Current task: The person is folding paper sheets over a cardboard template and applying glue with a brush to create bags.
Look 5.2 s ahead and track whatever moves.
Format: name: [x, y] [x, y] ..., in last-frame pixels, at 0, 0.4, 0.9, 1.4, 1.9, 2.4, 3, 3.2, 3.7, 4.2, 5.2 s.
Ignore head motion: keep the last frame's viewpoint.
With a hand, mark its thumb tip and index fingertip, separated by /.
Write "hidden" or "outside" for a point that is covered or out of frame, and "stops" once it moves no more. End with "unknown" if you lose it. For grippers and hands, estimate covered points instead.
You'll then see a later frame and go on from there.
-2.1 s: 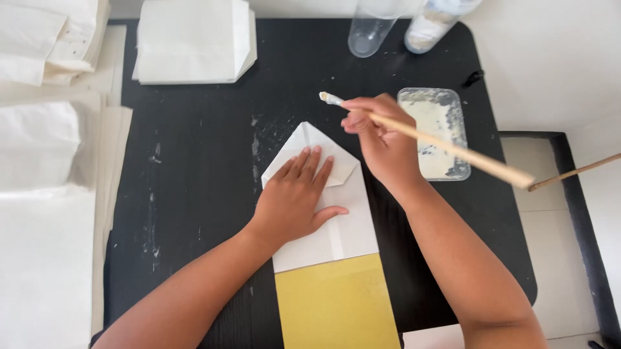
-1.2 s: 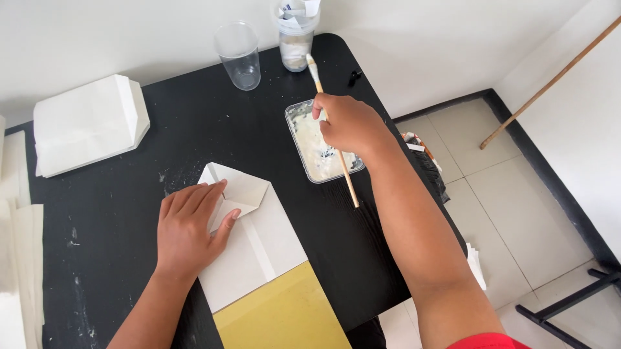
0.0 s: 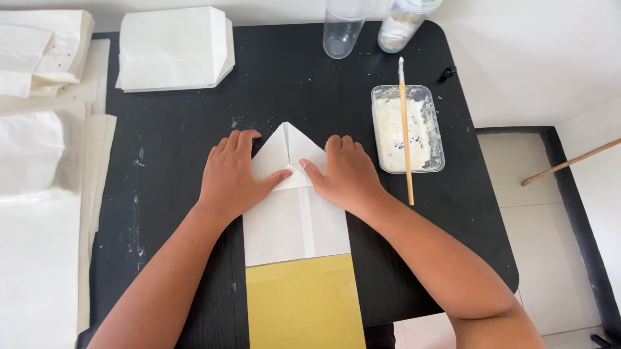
white folded paper bag: [295, 202] [284, 198] [276, 207] [277, 211] [277, 213] [278, 214] [281, 213] [282, 213] [283, 211] [287, 208] [284, 193]
yellow cardboard template: [302, 291] [297, 295] [296, 302] [297, 303] [297, 303] [301, 301] [304, 301] [304, 301] [305, 300] [305, 299] [292, 290]
left hand: [286, 172]/[258, 137] [280, 163]/[262, 130] [267, 155]/[264, 128] [267, 153]/[272, 128] [270, 158]/[278, 130] [273, 185]/[280, 134] [261, 150]/[261, 107] [268, 163]/[265, 110] [276, 178]/[279, 138] [274, 165]/[275, 125] [280, 160]/[268, 109]
right hand: [308, 165]/[332, 155] [289, 161]/[309, 151] [279, 173]/[291, 133] [278, 176]/[288, 136] [280, 174]/[287, 134] [281, 174]/[289, 127] [283, 174]/[290, 131] [284, 174]/[291, 130] [292, 163]/[292, 129] [292, 153]/[294, 130] [300, 137]/[304, 116]

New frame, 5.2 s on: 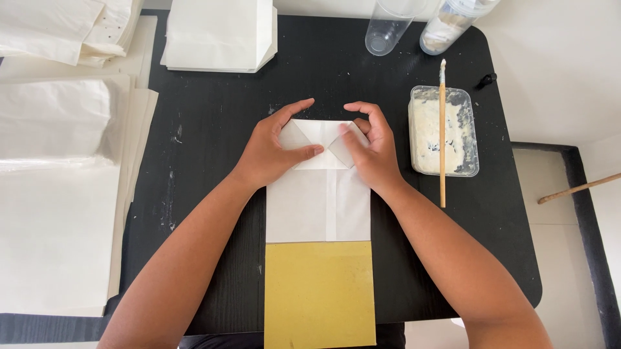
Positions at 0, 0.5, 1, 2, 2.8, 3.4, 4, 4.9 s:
white folded paper bag: [318, 182] [318, 179] [318, 178] [318, 180] [308, 207] [322, 186] stops
yellow cardboard template: [319, 278] [317, 277] [317, 276] [318, 279] [325, 295] [327, 281] stops
left hand: [320, 149]/[312, 97] [316, 139]/[303, 97] [318, 148]/[305, 94] [314, 138]/[309, 131] [314, 146]/[316, 150] [317, 149]/[310, 137] [313, 150]/[311, 131] [288, 117]/[299, 131]
right hand: [340, 128]/[345, 108] [334, 132]/[348, 108] [325, 144]/[344, 107] [349, 126]/[351, 110] [309, 167]/[325, 129] [345, 129]/[349, 110] [330, 142]/[344, 108] [328, 142]/[333, 114]

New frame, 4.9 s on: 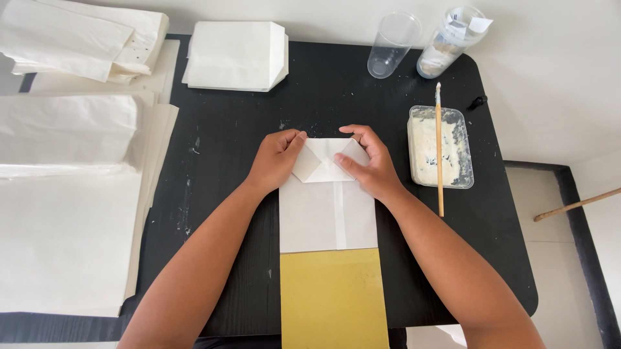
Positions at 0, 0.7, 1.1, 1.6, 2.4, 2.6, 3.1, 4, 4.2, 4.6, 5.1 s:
white folded paper bag: [327, 196] [318, 198] [324, 196] [331, 206] [337, 152] [336, 156] [401, 136] [268, 141] [225, 106] [232, 51] [236, 54]
yellow cardboard template: [332, 285] [316, 285] [315, 284] [319, 294] [258, 210] [259, 221] [273, 207] [291, 219] stops
left hand: [298, 134]/[308, 147] [311, 154]/[311, 143] [291, 122]/[314, 130] [330, 149]/[328, 145] [277, 134]/[258, 152] [272, 142]/[257, 161] [254, 154]/[244, 172] [296, 171]/[321, 158] [237, 129]/[264, 108] [238, 65]/[270, 44] [282, 81]/[281, 52]
right hand: [336, 156]/[340, 132] [324, 196]/[331, 140] [338, 166]/[349, 142] [347, 154]/[349, 147] [407, 132]/[399, 143] [407, 131]/[403, 144] [479, 116]/[466, 125] [341, 178]/[344, 139] [324, 185]/[323, 156] [309, 197]/[302, 181] [307, 198]/[298, 187]

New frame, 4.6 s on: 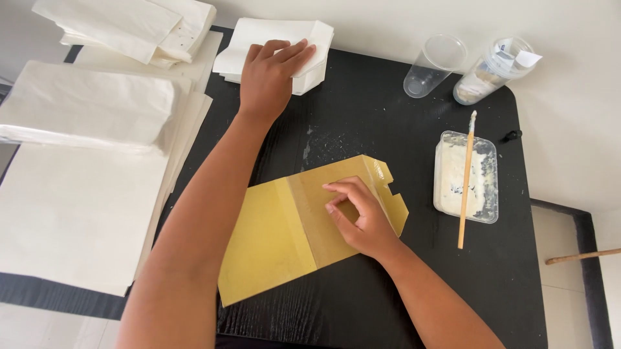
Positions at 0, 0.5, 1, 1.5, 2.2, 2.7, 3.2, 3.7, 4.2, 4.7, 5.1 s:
white paper sheet: [78, 204] [78, 204] [78, 204] [78, 204] [78, 204] [78, 204] [77, 208] [61, 206] [54, 205] [72, 199] [73, 200]
left hand: [276, 65]/[311, 49] [315, 85]/[318, 57] [312, 71]/[313, 68] [317, 73]/[319, 50] [167, 184]/[168, 153] [81, 291]/[74, 262] [65, 289]/[72, 277] [53, 277]/[55, 261] [50, 276]/[47, 259] [72, 254]/[64, 265] [82, 259]/[82, 245]
right hand: [328, 206]/[323, 190] [325, 208]/[318, 195] [325, 207]/[316, 198] [323, 206]/[314, 197] [306, 232]/[301, 222] [147, 270]/[142, 259] [125, 280]/[126, 272] [90, 266]/[75, 257] [77, 273]/[72, 242] [75, 203]/[83, 187] [142, 165]/[129, 144]

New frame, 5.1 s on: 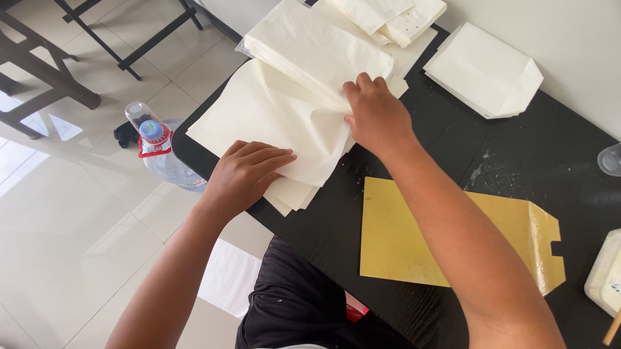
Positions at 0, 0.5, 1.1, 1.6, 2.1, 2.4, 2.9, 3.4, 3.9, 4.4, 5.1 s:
white paper sheet: [277, 121] [274, 125] [274, 122] [252, 157] [312, 173] [340, 181] [546, 218] [503, 157] [487, 197] [504, 208] [552, 208]
left hand: [283, 172]/[291, 162] [278, 166]/[282, 168] [239, 150]/[259, 149] [198, 197]/[188, 194] [259, 195]/[262, 193] [334, 167]/[336, 156] outside [544, 46]/[519, 35] [470, 129]/[457, 110] [462, 151]/[465, 138] [518, 177]/[544, 167]
right hand: [350, 119]/[351, 97] [351, 117]/[351, 91] [363, 83]/[358, 66] [343, 107]/[343, 89] [438, 162]/[431, 164] [533, 265]/[536, 199] [521, 278]/[538, 234] outside [608, 243]/outside [605, 248]/outside [595, 248]/[606, 226]

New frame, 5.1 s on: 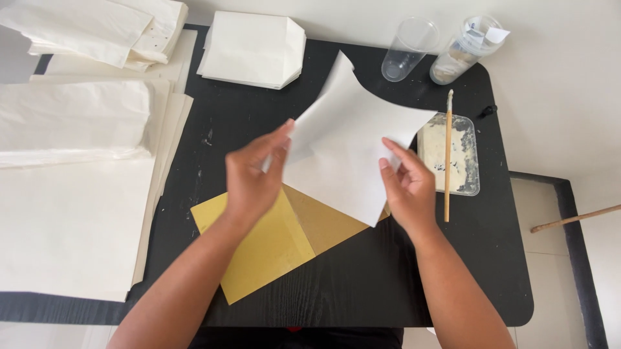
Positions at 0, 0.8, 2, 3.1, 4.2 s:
yellow cardboard template: [296, 223] [301, 217] [266, 235] [249, 226] [403, 145]
white paper sheet: [349, 145] [501, 118] [488, 123] [336, 157] [330, 148]
left hand: [287, 145]/[295, 127] [311, 169]/[316, 153] [288, 143]/[283, 138] [215, 99]/[207, 96] [302, 211]/[311, 173]
right hand: [383, 163]/[384, 140] [522, 147]/[542, 127] [519, 141]/[526, 133] [364, 152]/[368, 140] [427, 130]/[425, 114]

